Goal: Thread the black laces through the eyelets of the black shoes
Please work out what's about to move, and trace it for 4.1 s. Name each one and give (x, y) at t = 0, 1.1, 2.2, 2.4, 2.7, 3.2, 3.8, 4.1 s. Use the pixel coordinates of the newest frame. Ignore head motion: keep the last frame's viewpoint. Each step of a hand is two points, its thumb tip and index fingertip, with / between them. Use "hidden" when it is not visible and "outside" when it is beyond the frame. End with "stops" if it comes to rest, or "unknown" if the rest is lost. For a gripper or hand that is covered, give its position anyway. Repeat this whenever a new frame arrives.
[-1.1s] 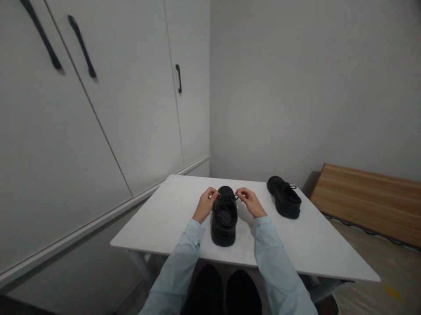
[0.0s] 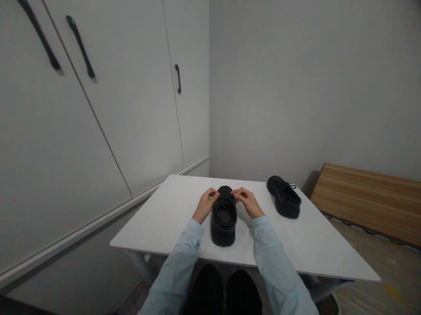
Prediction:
left hand: (220, 193)/(219, 196) (215, 192)/(214, 196) (225, 201)/(221, 202) (225, 201)/(222, 201) (225, 201)/(223, 200) (225, 201)/(223, 201) (225, 199)/(226, 200) (227, 200)/(226, 201)
right hand: (234, 195)/(237, 198) (238, 191)/(242, 197) (232, 200)/(232, 193) (229, 206)/(228, 198) (223, 212)/(226, 201) (222, 208)/(225, 203) (227, 198)/(229, 199) (228, 198)/(228, 199)

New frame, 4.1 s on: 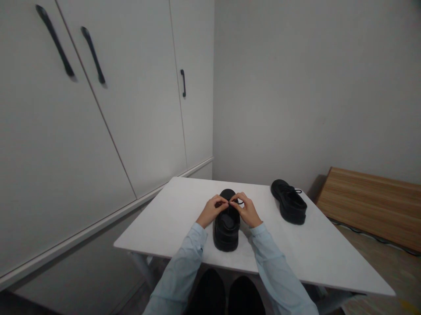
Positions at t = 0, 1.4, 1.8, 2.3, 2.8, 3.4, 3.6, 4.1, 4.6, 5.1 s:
left hand: (229, 204)/(229, 205) (228, 203)/(226, 203) (226, 201)/(223, 198) (210, 191)/(206, 192) (200, 189)/(196, 192) (190, 191)/(186, 194) (192, 191)/(188, 193) (218, 196)/(219, 193) (225, 204)/(223, 203) (223, 203)/(223, 203)
right hand: (230, 202)/(231, 204) (233, 201)/(233, 203) (235, 200)/(235, 202) (251, 192)/(252, 196) (254, 190)/(255, 195) (251, 192)/(253, 198) (252, 191)/(255, 198) (242, 196)/(243, 189) (234, 205)/(237, 208) (239, 204)/(235, 213)

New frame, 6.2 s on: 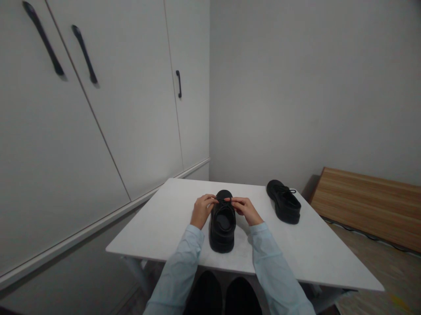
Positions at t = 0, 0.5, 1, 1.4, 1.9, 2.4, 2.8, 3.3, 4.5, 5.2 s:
left hand: (214, 203)/(219, 204) (221, 200)/(222, 197) (224, 200)/(225, 200) (222, 200)/(221, 201) (226, 201)/(226, 203) (225, 203)/(225, 204) (225, 202)/(225, 203) (222, 201)/(222, 203) (220, 203)/(217, 207) (217, 205)/(215, 207)
right hand: (231, 203)/(225, 200) (228, 203)/(225, 199) (228, 204)/(225, 200) (228, 204)/(224, 198) (228, 204)/(224, 200) (227, 204)/(225, 202) (228, 203)/(229, 204) (231, 202)/(232, 204) (232, 203)/(235, 206) (233, 205)/(237, 209)

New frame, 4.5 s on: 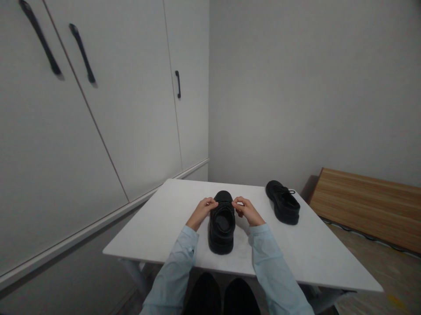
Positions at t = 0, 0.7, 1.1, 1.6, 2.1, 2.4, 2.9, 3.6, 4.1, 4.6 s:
black shoe: (222, 223) (222, 224) (221, 224) (222, 224) (222, 221) (222, 221) (218, 216) (183, 194) (227, 182) (258, 194)
black shoelace: (224, 206) (224, 207) (224, 206) (225, 204) (225, 204) (225, 204) (220, 201) (181, 184) (227, 172) (260, 185)
left hand: (219, 204)/(216, 207) (217, 206)/(214, 208) (218, 205)/(214, 209) (215, 207)/(213, 205) (229, 246)/(230, 226) (226, 245)/(230, 229) (213, 236)/(220, 219) (180, 208)/(182, 197) (229, 202)/(229, 189) (265, 205)/(267, 201)
right hand: (232, 203)/(235, 207) (233, 206)/(236, 209) (231, 205)/(235, 209) (233, 199)/(235, 204) (240, 198)/(241, 202) (240, 198)/(240, 202) (240, 199)/(240, 202) (239, 199)/(239, 203) (254, 197)/(251, 197) (258, 217)/(255, 215)

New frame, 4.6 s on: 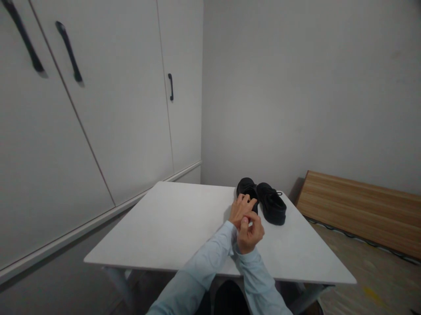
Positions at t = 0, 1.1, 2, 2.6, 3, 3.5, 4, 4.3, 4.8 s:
black shoe: (247, 196) (250, 201) (250, 201) (248, 200) (249, 200) (238, 210) (213, 221) stops
black shoelace: (249, 187) (250, 191) (250, 191) (250, 191) (250, 191) (240, 195) (216, 204) stops
left hand: (253, 207)/(256, 203) (241, 206)/(247, 206) (209, 218)/(212, 219) (205, 215)/(208, 215) (205, 215)/(208, 215) (204, 213)/(208, 213) (208, 211)/(210, 202) (210, 212)/(213, 201) (210, 213)/(213, 202)
right hand: (245, 218)/(243, 216) (234, 203)/(232, 203) (218, 224)/(213, 221) (249, 198)/(253, 191) (251, 208)/(252, 201) (235, 220)/(237, 215) (209, 239)/(210, 233) (207, 237)/(209, 230) (218, 204)/(218, 203)

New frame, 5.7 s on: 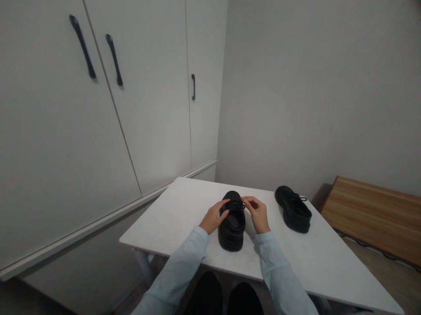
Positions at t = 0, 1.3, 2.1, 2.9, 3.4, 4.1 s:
left hand: (229, 211)/(231, 200) (228, 208)/(227, 209) (215, 198)/(215, 198) (235, 206)/(234, 205) stops
right hand: (245, 200)/(242, 201) (246, 202)/(245, 202) (239, 207)/(235, 204) stops

